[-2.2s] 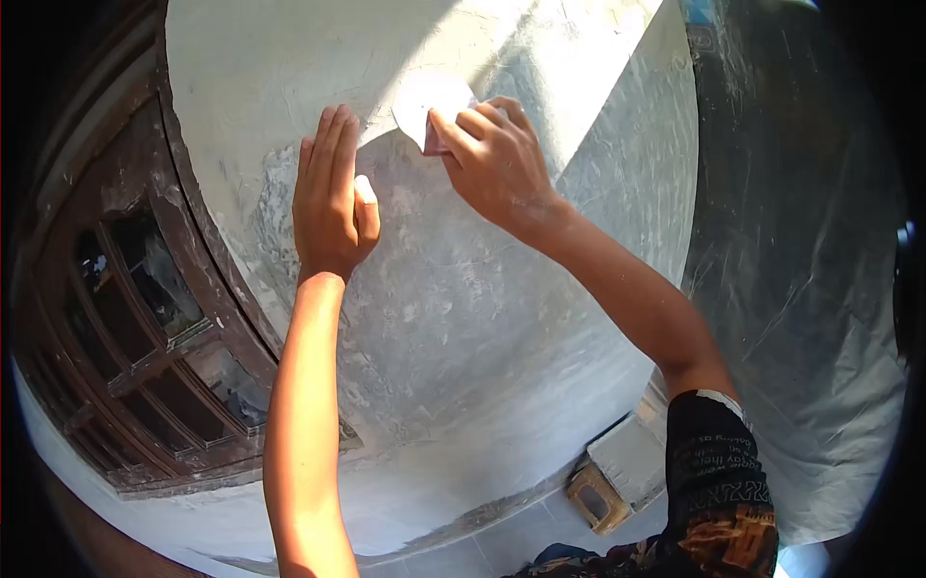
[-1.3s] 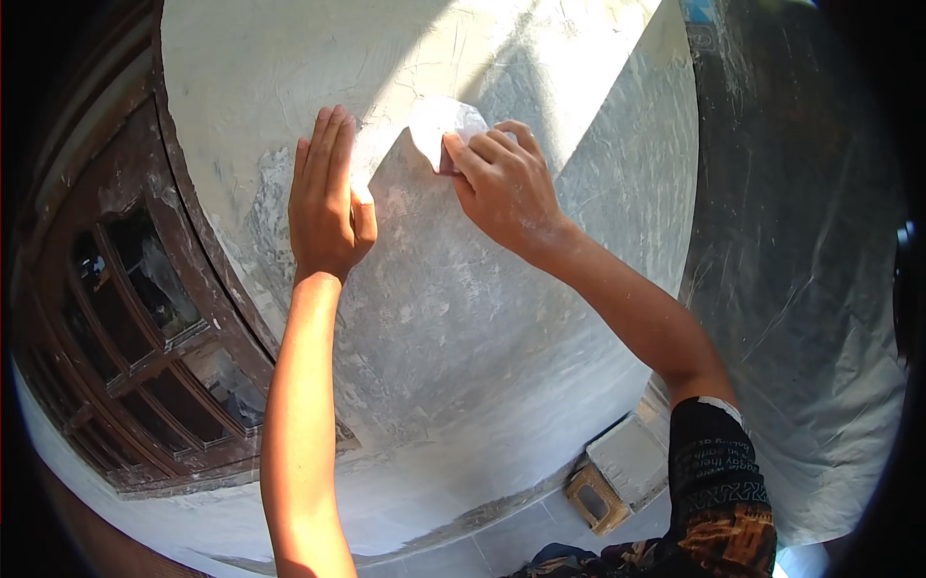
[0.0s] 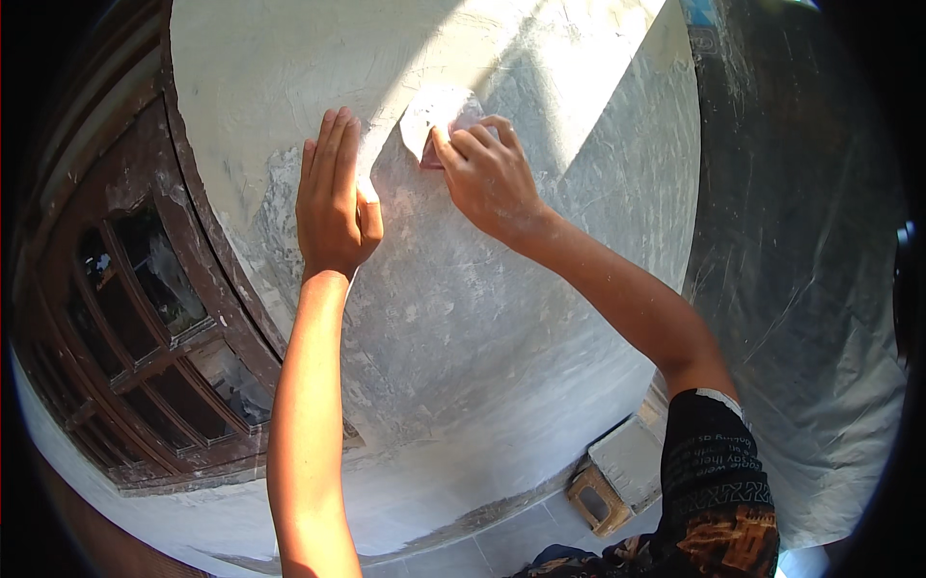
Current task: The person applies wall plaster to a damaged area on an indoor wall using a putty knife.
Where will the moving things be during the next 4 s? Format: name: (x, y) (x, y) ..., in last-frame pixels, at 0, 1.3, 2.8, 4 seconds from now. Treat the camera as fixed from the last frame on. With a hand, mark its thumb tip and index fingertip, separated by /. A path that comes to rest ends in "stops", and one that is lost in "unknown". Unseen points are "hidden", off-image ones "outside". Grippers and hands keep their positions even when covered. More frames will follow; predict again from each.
pink plaster-covered plastic scraper: (441, 126) (477, 51) (472, 91) (480, 50)
right hand: (450, 162)/(440, 141) (476, 82)/(463, 62) (476, 121)/(469, 100) (482, 82)/(470, 55)

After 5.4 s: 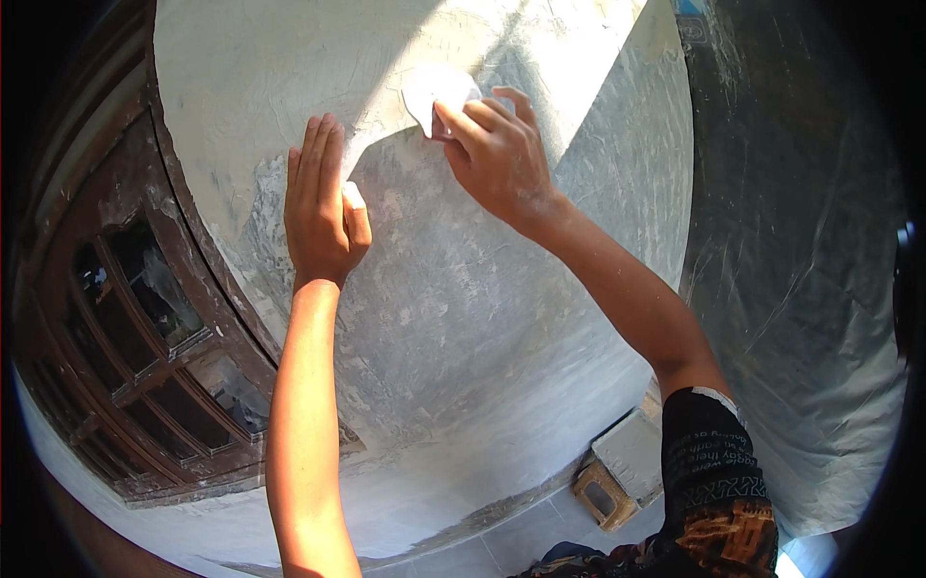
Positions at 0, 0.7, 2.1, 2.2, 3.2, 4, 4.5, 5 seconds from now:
pink plaster-covered plastic scraper: (441, 101) (458, 48) (465, 95) (457, 120) (671, 296) (650, 460) (614, 483) (635, 485)
left hand: (345, 188)/(338, 123) (344, 182)/(340, 118) (349, 188)/(344, 120) (345, 189)/(339, 122) (604, 298)/(609, 261) (630, 443)/(630, 431) (599, 462)/(600, 454) (600, 464)/(601, 455)
right hand: (447, 135)/(435, 112) (459, 79)/(448, 63) (471, 117)/(462, 95) (462, 149)/(451, 125) (680, 304)/(673, 300) (650, 467)/(647, 464) (604, 491)/(604, 487) (628, 486)/(627, 487)

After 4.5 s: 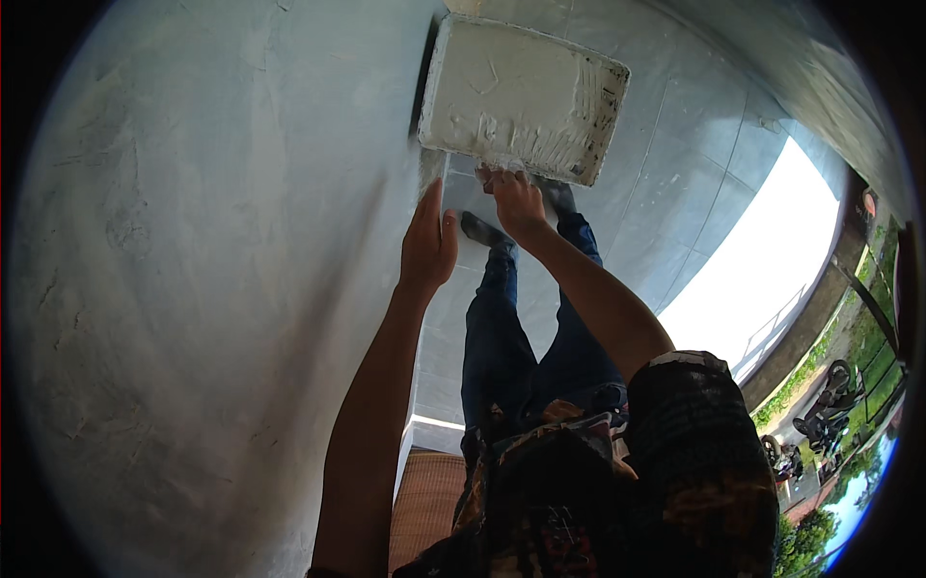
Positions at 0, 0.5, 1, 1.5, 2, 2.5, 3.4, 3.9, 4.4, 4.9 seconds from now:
pink plaster-covered plastic scraper: (502, 169) (542, 173) (522, 173) (558, 170) (560, 186) (503, 145) (544, 91) (523, 103) (531, 113) (538, 111)
left hand: (448, 211)/(436, 180) (451, 218)/(440, 186) (460, 219)/(453, 187) (462, 219)/(452, 188) (457, 226)/(447, 195) (459, 235)/(446, 205) (463, 241)/(451, 211) stops
right hand: (498, 194)/(493, 187) (532, 185)/(531, 183) (518, 199)/(518, 189) (552, 180)/(546, 185) (572, 202)/(570, 199) (517, 150)/(512, 145) (545, 87)/(543, 81) (535, 101)/(537, 97) (546, 113)/(542, 106) (555, 114)/(550, 106)

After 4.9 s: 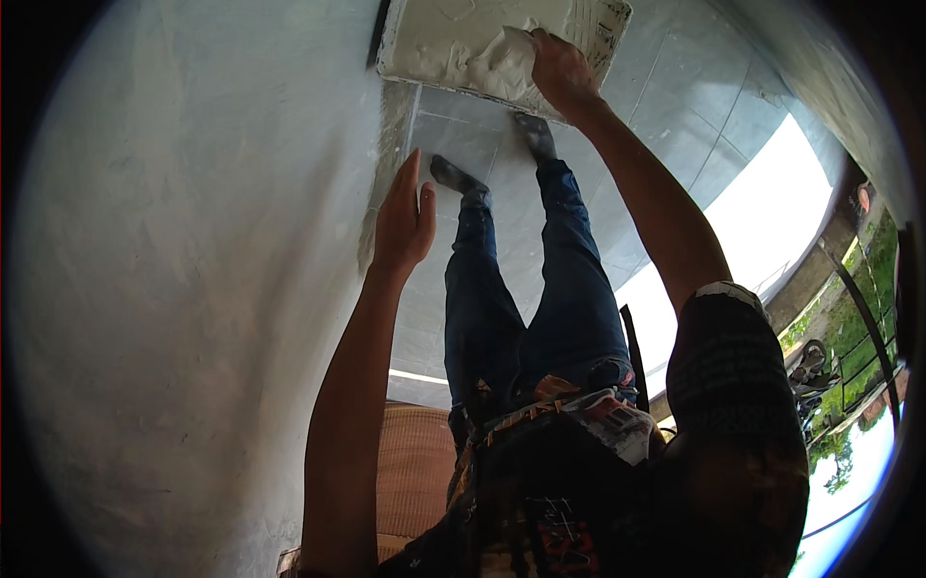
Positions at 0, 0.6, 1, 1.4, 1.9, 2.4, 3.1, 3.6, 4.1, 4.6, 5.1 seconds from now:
pink plaster-covered plastic scraper: (521, 43) (564, 16) (524, 43) (520, 50) (449, 88) (443, 127) (517, 142) (507, 66) (523, 61) (501, 60) hidden
right hand: (540, 47)/(536, 39) (562, 23)/(560, 22) (533, 46)/(534, 46) (524, 43)/(532, 51) (456, 102)/(442, 96) (465, 137)/(452, 133) (533, 150)/(531, 142) (513, 65)/(514, 62) (518, 66)/(516, 62) (533, 51)/(509, 45) unknown

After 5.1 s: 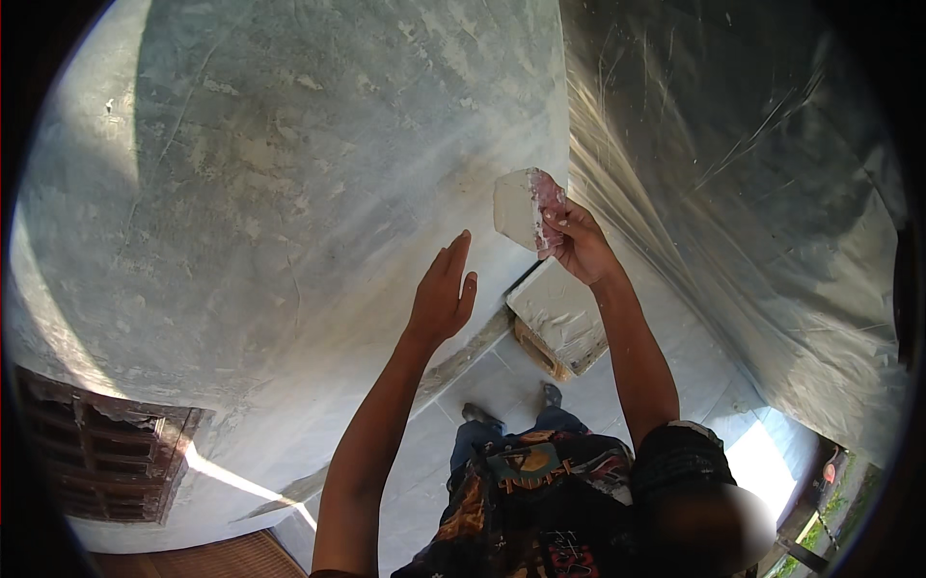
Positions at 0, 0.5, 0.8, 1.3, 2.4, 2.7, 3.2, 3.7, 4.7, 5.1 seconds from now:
pink plaster-covered plastic scraper: (530, 211) (391, 112) (244, 68) hidden hidden hidden hidden hidden hidden hidden
left hand: (469, 276)/(462, 234) (269, 227)/(223, 161) (139, 232)/(84, 181) unknown
right hand: (547, 213)/(533, 205) (415, 122)/(397, 98) (258, 80)/(256, 58) unknown

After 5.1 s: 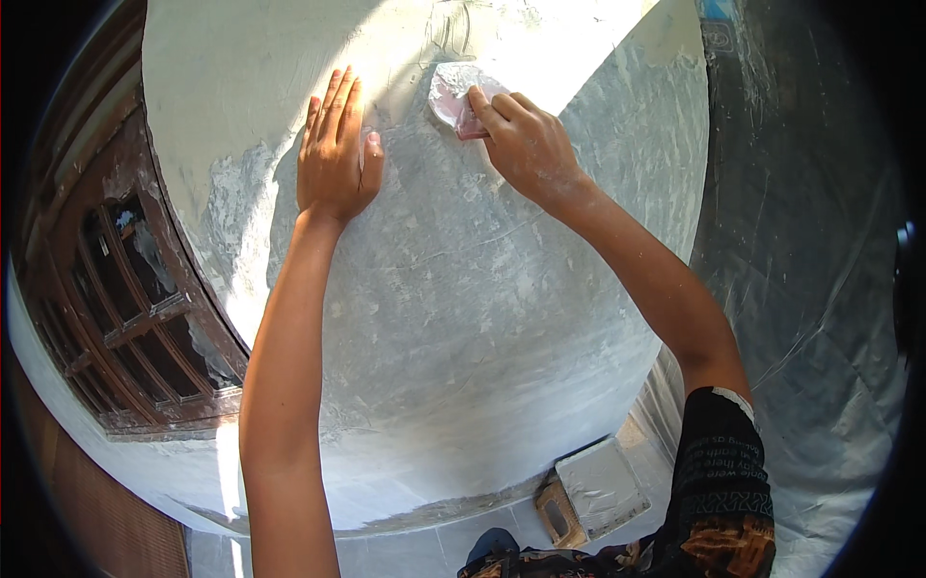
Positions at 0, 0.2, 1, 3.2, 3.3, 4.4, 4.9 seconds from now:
pink plaster-covered plastic scraper: (467, 100) (491, 33) (444, 83) (458, 102) (459, 86) (466, 26) (458, 37)
right hand: (487, 121)/(475, 90) (507, 63)/(499, 32) (463, 117)/(459, 77) (478, 110)/(464, 79) (480, 98)/(466, 66) (484, 48)/(478, 16) (477, 65)/(475, 35)

